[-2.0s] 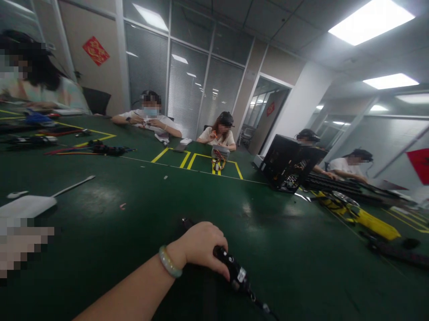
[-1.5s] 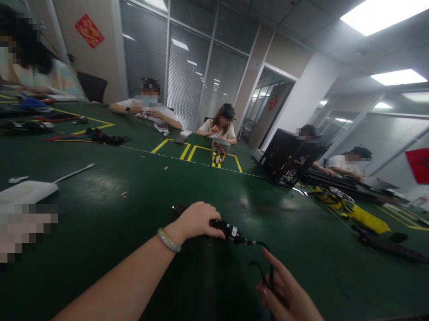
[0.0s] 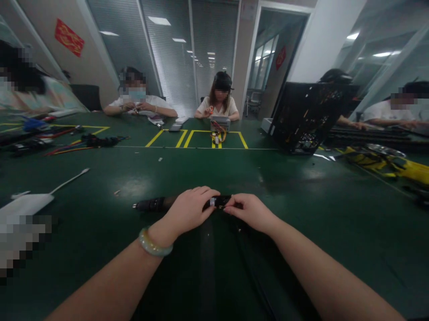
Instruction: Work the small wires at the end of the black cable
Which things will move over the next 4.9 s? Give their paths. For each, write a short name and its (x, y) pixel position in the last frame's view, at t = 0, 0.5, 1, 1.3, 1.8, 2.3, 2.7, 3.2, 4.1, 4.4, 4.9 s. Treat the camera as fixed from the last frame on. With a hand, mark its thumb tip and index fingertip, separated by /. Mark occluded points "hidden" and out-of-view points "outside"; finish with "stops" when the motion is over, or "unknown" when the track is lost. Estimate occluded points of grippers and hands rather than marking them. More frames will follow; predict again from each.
black electric screwdriver with cable: (184, 203) (177, 203) (175, 204) (174, 203) (171, 204) (175, 205) (177, 205) (176, 204) stops
left hand: (212, 207)/(219, 197) (212, 205)/(214, 201) (212, 205)/(213, 201) (212, 205)/(213, 202) stops
right hand: (226, 210)/(227, 213) (225, 201)/(225, 203) (223, 208)/(224, 207) (223, 207)/(223, 207) (221, 207)/(221, 208) (218, 209)/(218, 209) (217, 209)/(218, 210) (219, 210)/(218, 211) (222, 209)/(221, 209) stops

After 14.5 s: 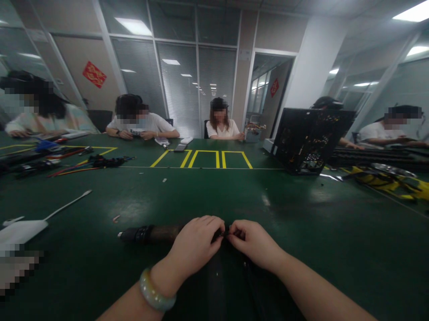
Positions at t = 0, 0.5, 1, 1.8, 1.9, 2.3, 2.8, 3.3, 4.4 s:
right hand: (231, 237)/(231, 240) (230, 239)/(231, 243) (230, 240)/(232, 242) (236, 244)/(235, 245) (236, 244)/(234, 245) (232, 243)/(234, 245) (232, 238)/(232, 241) stops

